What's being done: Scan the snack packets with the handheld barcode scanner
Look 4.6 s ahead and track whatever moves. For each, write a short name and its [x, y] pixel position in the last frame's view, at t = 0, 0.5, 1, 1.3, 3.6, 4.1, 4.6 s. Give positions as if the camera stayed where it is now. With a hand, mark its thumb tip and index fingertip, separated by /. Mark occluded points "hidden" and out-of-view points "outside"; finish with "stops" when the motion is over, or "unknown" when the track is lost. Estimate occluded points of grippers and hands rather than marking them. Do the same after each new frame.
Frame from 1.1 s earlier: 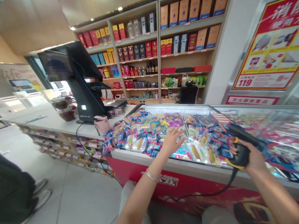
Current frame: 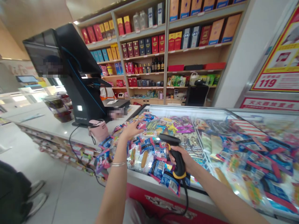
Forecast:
black and yellow barcode scanner: [176, 154] [179, 150] [180, 148] [180, 149] outside [245, 157] [177, 143]
blue and clear snack packet: [142, 126] [152, 126] [158, 129] [157, 129] [238, 157] hidden hidden
left hand: [144, 131]/[144, 123] [150, 124]/[157, 121] [154, 129]/[160, 126] [154, 128]/[159, 125] [246, 164]/[233, 147] [158, 130]/[153, 120] [133, 135]/[129, 132]
right hand: [171, 147]/[169, 150] [173, 143]/[171, 144] [175, 141]/[172, 142] [175, 141]/[173, 144] outside [235, 147]/[235, 147] [171, 137]/[173, 138]

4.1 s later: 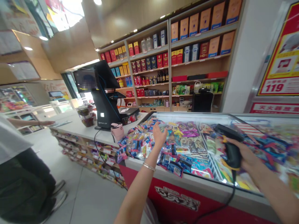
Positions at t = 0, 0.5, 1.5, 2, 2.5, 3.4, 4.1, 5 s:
black and yellow barcode scanner: [232, 147] [180, 140] [180, 141] [180, 140] [181, 141] [182, 142] outside outside
blue and clear snack packet: hidden [138, 135] [153, 130] [154, 130] [157, 132] [160, 130] [231, 142] [236, 145]
left hand: [164, 129]/[160, 122] [144, 135]/[140, 133] [156, 129]/[155, 129] [157, 130]/[156, 129] [159, 131]/[159, 131] [160, 131]/[159, 127] [233, 147]/[226, 135] [232, 144]/[232, 136]
right hand: [224, 139]/[224, 140] [175, 135]/[177, 136] [174, 136]/[175, 140] [174, 136]/[176, 141] [174, 138]/[176, 142] [177, 138]/[177, 139] [292, 160]/[296, 164] outside

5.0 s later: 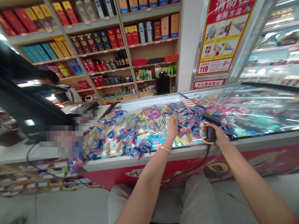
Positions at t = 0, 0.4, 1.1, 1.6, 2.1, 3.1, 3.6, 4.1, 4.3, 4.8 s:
black and yellow barcode scanner: [211, 128] [198, 124] [154, 138] [150, 139] [150, 140] [169, 134] [210, 125] [214, 128] [213, 129] [172, 133]
blue and clear snack packet: hidden [119, 136] [119, 135] [131, 128] [132, 128] [137, 126] [178, 126] [179, 123] [177, 127] hidden
left hand: [175, 119]/[176, 113] [142, 109]/[143, 105] [123, 138]/[120, 132] [132, 132]/[131, 122] [132, 132]/[133, 123] [139, 129]/[135, 123] [179, 126]/[173, 121] [182, 128]/[177, 119] [172, 124]/[167, 115] [112, 134]/[110, 126]
right hand: [207, 125]/[206, 126] [193, 121]/[191, 121] [151, 134]/[150, 137] [149, 136]/[148, 137] [148, 138]/[148, 139] [168, 130]/[165, 131] [212, 121]/[204, 123] [211, 124]/[209, 127] [208, 126]/[207, 125] [166, 130]/[165, 130]

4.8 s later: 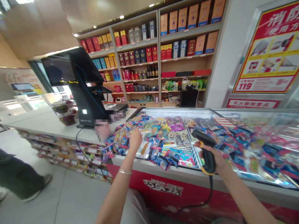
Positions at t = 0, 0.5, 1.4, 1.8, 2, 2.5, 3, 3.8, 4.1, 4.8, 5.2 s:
black and yellow barcode scanner: [207, 151] [176, 141] [176, 138] [175, 138] [175, 138] [174, 137] [174, 139] [175, 139] [175, 138] [241, 143] [280, 156]
blue and clear snack packet: [139, 132] [143, 133] [155, 129] [155, 130] [156, 131] [156, 130] [156, 131] [156, 131] [157, 130] [177, 126] [218, 140]
left hand: [140, 134]/[139, 127] [143, 130]/[143, 127] [159, 132]/[157, 127] [159, 132]/[158, 129] [161, 133]/[160, 130] [160, 133]/[159, 130] [159, 134]/[159, 130] [159, 134]/[159, 129] [161, 133]/[160, 127] [183, 128]/[181, 123] [224, 140]/[219, 130]
right hand: [201, 146]/[198, 145] [171, 137]/[169, 138] [171, 137]/[171, 139] [174, 136]/[169, 138] [173, 137]/[167, 139] [173, 137]/[169, 141] [172, 137]/[169, 142] [172, 139]/[169, 142] [174, 135]/[169, 140] [241, 137]/[233, 141] [278, 149]/[270, 151]

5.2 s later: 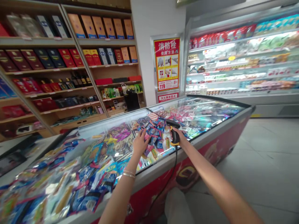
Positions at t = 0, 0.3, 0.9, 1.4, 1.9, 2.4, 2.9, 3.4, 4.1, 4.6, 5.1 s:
black and yellow barcode scanner: [174, 132] [173, 132] [172, 135] [140, 145] [115, 156] [115, 157] [115, 156] [113, 157] [116, 153] stops
blue and clear snack packet: hidden hidden hidden [81, 159] [72, 165] [76, 158] [80, 156] [73, 155] [94, 151] [96, 153] [97, 154]
left hand: [149, 136]/[145, 129] [146, 135]/[142, 129] [146, 136]/[141, 131] [83, 159]/[86, 154] [74, 167]/[73, 164] [80, 156]/[80, 157] [83, 156]/[86, 150] [74, 160]/[84, 157] [88, 163]/[98, 159] [92, 162]/[98, 164] [92, 163]/[98, 165]
right hand: [172, 128]/[171, 131] [170, 128]/[170, 130] [168, 132]/[169, 134] [135, 143]/[137, 145] [108, 157]/[110, 159] [109, 158]/[110, 160] [108, 153]/[110, 157] [106, 155]/[109, 157] [110, 148]/[111, 152] [112, 149]/[113, 152] [113, 149]/[113, 153]

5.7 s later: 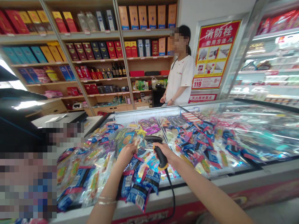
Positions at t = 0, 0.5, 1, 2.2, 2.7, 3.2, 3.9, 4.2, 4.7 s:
black and yellow barcode scanner: [158, 150] [159, 150] [159, 148] [226, 147] [233, 148] [212, 148] [156, 156] [156, 154] [154, 154]
blue and clear snack packet: [136, 144] [136, 143] [129, 137] [186, 134] [186, 133] hidden hidden hidden hidden
blue and clear snack packet: hidden hidden hidden hidden hidden hidden [128, 157] [130, 143] [129, 138]
left hand: [132, 151]/[137, 154] [132, 151]/[137, 154] [126, 146]/[134, 141] [190, 140]/[187, 132] [188, 138]/[186, 133] [163, 137]/[161, 131] [130, 160]/[124, 154] [132, 149]/[129, 143] [130, 140]/[128, 138]
right hand: [154, 143]/[155, 148] [154, 143]/[155, 148] [156, 142]/[157, 146] [223, 139]/[222, 143] [232, 139]/[228, 145] [209, 140]/[204, 144] [151, 149]/[150, 154] [151, 147]/[149, 152] [151, 151]/[149, 153]

